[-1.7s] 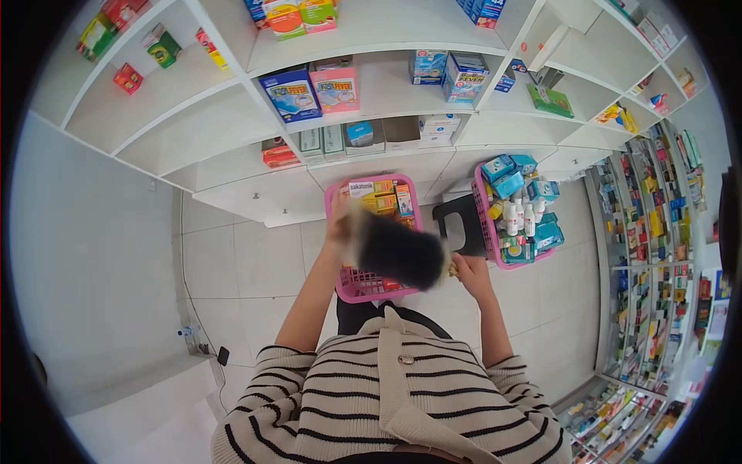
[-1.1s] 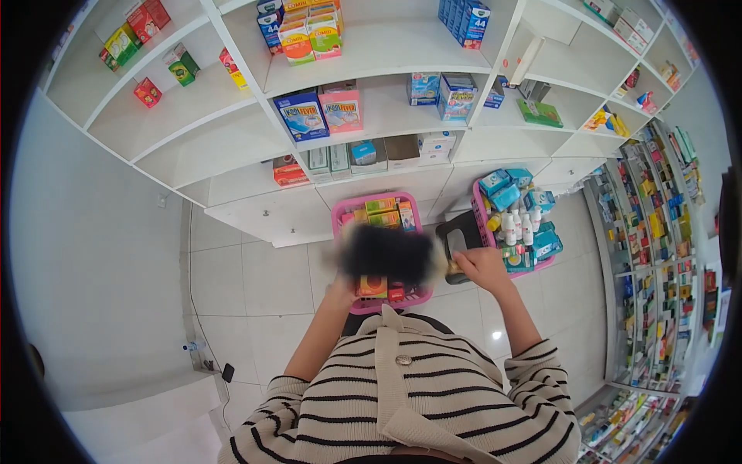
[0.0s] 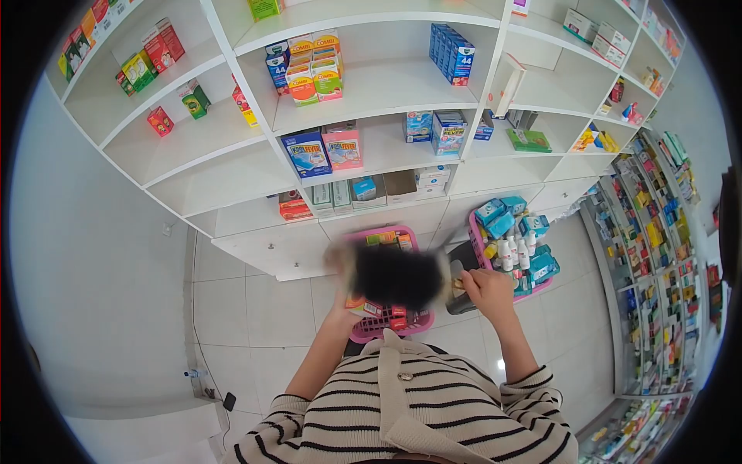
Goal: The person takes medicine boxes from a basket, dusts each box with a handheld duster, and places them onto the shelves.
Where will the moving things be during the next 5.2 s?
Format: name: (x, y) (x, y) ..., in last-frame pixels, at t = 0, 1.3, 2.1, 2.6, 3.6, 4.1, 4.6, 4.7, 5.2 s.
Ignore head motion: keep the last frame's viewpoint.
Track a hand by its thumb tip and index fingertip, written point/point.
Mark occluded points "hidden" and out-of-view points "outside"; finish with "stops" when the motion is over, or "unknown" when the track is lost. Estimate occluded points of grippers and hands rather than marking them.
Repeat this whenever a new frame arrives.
black and cream feather duster: (395, 277) (388, 312) (391, 301) (388, 293) (386, 266) (341, 257) (367, 282) (363, 296) (366, 266)
yellow and red Sakatonik box: (365, 304) (365, 273) (339, 251) (332, 243) (346, 291) (330, 291) (328, 311) (345, 255) (347, 300)
left hand: (350, 256)/(380, 251) (344, 267)/(367, 262) (340, 256)/(348, 244) (319, 236)/(344, 228) (341, 265)/(342, 250) (306, 247)/(333, 244) (315, 265)/(341, 254) (336, 277)/(349, 261) (324, 263)/(354, 259)
right hand: (460, 278)/(471, 287) (455, 283)/(464, 290) (457, 284)/(464, 294) (456, 282)/(461, 292) (436, 268)/(441, 280) (415, 257)/(423, 266) (429, 272)/(440, 280) stops

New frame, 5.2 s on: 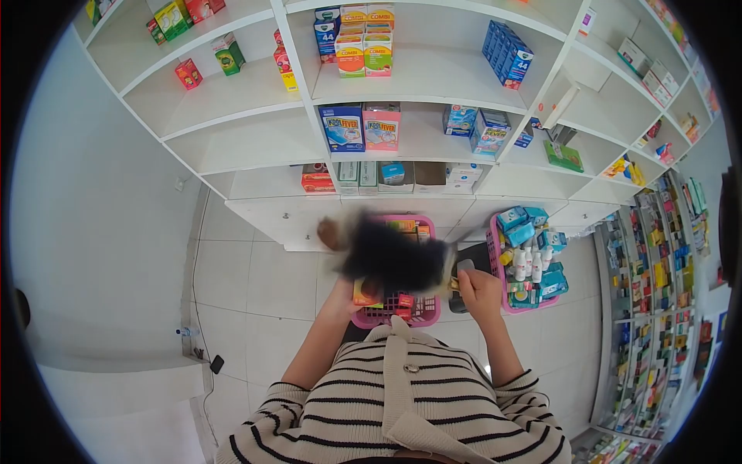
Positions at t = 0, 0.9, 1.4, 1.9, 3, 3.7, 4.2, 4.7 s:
black and cream feather duster: (392, 256) (341, 229) (349, 211) (348, 221) (425, 263) (431, 276) (418, 201) (408, 259)
yellow and red Sakatonik box: (368, 290) (282, 226) (131, 64) (181, 10) hidden hidden (186, 10) (186, 10)
white medicine box with olive top: hidden hidden hidden hidden (378, 272) (385, 283) (400, 271) (380, 227)
left hand: (349, 248)/(382, 248) (266, 203)/(290, 198) (135, 55)/(137, 52) (194, 0)/(178, 3) (368, 289)/(371, 276) (386, 292)/(383, 279) (392, 260)/(390, 244) (357, 245)/(379, 237)
right hand: (457, 276)/(463, 285) (401, 248)/(404, 257) (387, 247)/(390, 261) (373, 264)/(374, 276) (425, 317)/(427, 320) (456, 319)/(462, 318) (410, 285)/(420, 264) (466, 257)/(470, 269)

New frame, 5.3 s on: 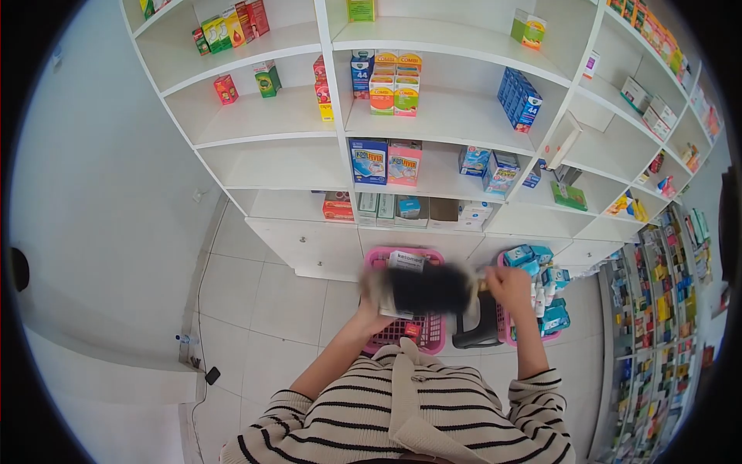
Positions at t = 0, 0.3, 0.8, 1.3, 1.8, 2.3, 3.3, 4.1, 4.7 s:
black and cream feather duster: (423, 289) (414, 277) (439, 286) (437, 305) (434, 285) (437, 267) (437, 295) (427, 301) (394, 308)
white medicine box with olive top: (402, 274) (399, 301) (411, 312) (422, 273) (409, 280) (394, 288) (393, 259) (380, 272) (378, 263)
left hand: (379, 271)/(411, 273) (380, 277)/(403, 276) (402, 281)/(423, 277) (399, 275)/(421, 278) (406, 270)/(419, 267) (385, 257)/(404, 250) (374, 260)/(403, 260) (365, 262)/(390, 264) (359, 268)/(389, 270)
right hand: (486, 271)/(493, 282) (485, 281)/(495, 291) (505, 293)/(512, 304) (502, 297)/(508, 308) (506, 284)/(512, 297) (498, 287)/(500, 299) (497, 306)/(501, 319) (485, 313)/(489, 325) (455, 310)/(460, 321)

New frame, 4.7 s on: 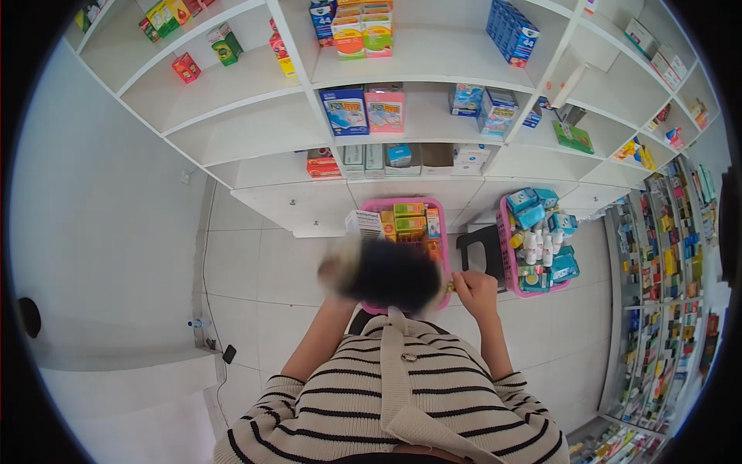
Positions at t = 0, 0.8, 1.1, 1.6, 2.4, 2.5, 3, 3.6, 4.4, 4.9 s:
black and cream feather duster: (388, 274) (458, 214) (457, 206) (510, 216) (472, 232) (462, 244) (454, 253) (430, 203) (433, 268) (430, 265)
white medicine box with olive top: (363, 227) (388, 158) (469, 39) (481, 19) hidden hidden hidden hidden (488, 17) (488, 17)
white medicine box with olive top: hidden (390, 254) (390, 254) (390, 254) (390, 254) (390, 254) (394, 253) (424, 280) (424, 265) (417, 242)
left hand: (343, 234)/(377, 232) (395, 169)/(392, 147) (470, 45)/(457, 29) (482, 21)/(468, 15) (396, 240)/(396, 231) (388, 250)/(387, 240) (392, 261)/(391, 246) (411, 261)/(419, 252) (409, 242)/(432, 240) (402, 249)/(421, 245)
right hand: (456, 272)/(462, 284) (481, 256)/(469, 272) (499, 244)/(495, 261) (542, 243)/(536, 259) (510, 252)/(507, 270) (502, 259)/(499, 276) (491, 279)/(489, 288) (426, 284)/(430, 265) (497, 268)/(504, 278) (495, 250)/(505, 259)

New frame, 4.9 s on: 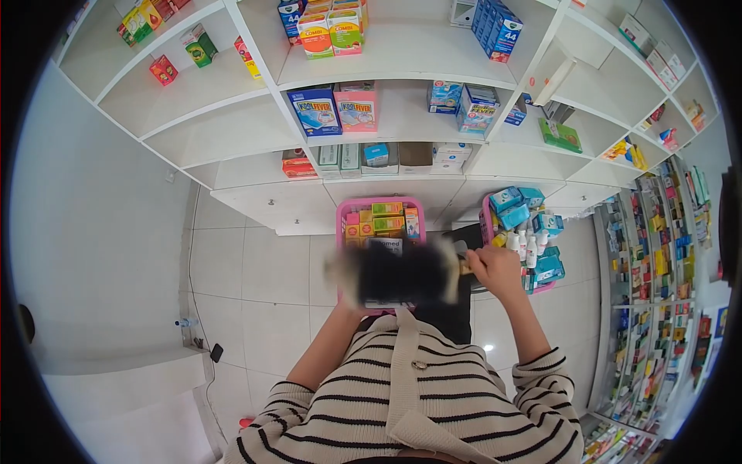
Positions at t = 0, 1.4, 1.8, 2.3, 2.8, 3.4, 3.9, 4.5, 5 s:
black and cream feather duster: (397, 274) (394, 271) (390, 282) (382, 240) (400, 272) (388, 264) (387, 258) (431, 250) (458, 239)
white medicine box with olive top: (384, 249) (367, 297) (381, 249) (374, 267) (388, 235) (366, 225) (372, 235) (379, 246) (456, 35)
left hand: (367, 256)/(388, 253) (359, 264)/(382, 255) (367, 258)/(389, 255) (354, 248)/(377, 241) (365, 249)/(382, 242) (346, 230)/(368, 217) (361, 248)/(377, 233) (392, 258)/(381, 216) (468, 46)/(434, 10)
right hand: (466, 259)/(478, 267) (472, 258)/(489, 266) (466, 258)/(484, 263) (458, 288)/(448, 273) (480, 256)/(488, 268) (466, 271)/(474, 282) (477, 266)/(481, 281) (501, 260)/(504, 273) (502, 283)/(496, 297)

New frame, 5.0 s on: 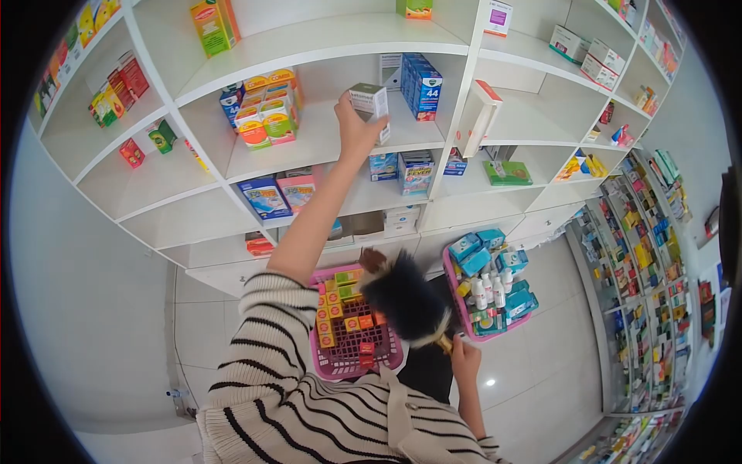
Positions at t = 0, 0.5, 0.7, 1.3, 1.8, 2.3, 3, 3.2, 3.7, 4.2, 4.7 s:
black and cream feather duster: (408, 302) (423, 313) (418, 314) (422, 289) (437, 305) (350, 319) (315, 326) (313, 314) (321, 314) (343, 346) (336, 306)
white medicine box with olive top: (370, 113) (386, 71) (393, 71) hidden hidden (386, 78) stops
small yellow and orange box: (351, 324) (351, 324) (351, 324) (351, 324) (353, 313) (315, 307) (322, 349) (317, 347) (311, 349) (314, 347) (317, 345)
left hand: (386, 117)/(350, 88) (395, 83)/(360, 66) (393, 86)/(373, 66) (351, 287)/(351, 280) (362, 321)/(363, 312) (323, 304)/(334, 293) (299, 322)/(319, 316) (294, 322)/(315, 314) (292, 326)/(308, 314) (283, 323)/(310, 311) (303, 323)/(322, 315)
right hand: (456, 336)/(455, 348) (463, 348)/(462, 366) (460, 350)/(458, 367) (451, 338)/(444, 345) (428, 354)/(429, 352) (397, 330)/(404, 342) (378, 308)/(395, 312) (377, 299)/(395, 303) (384, 309)/(403, 312) (401, 303)/(417, 308) (404, 304)/(422, 308)

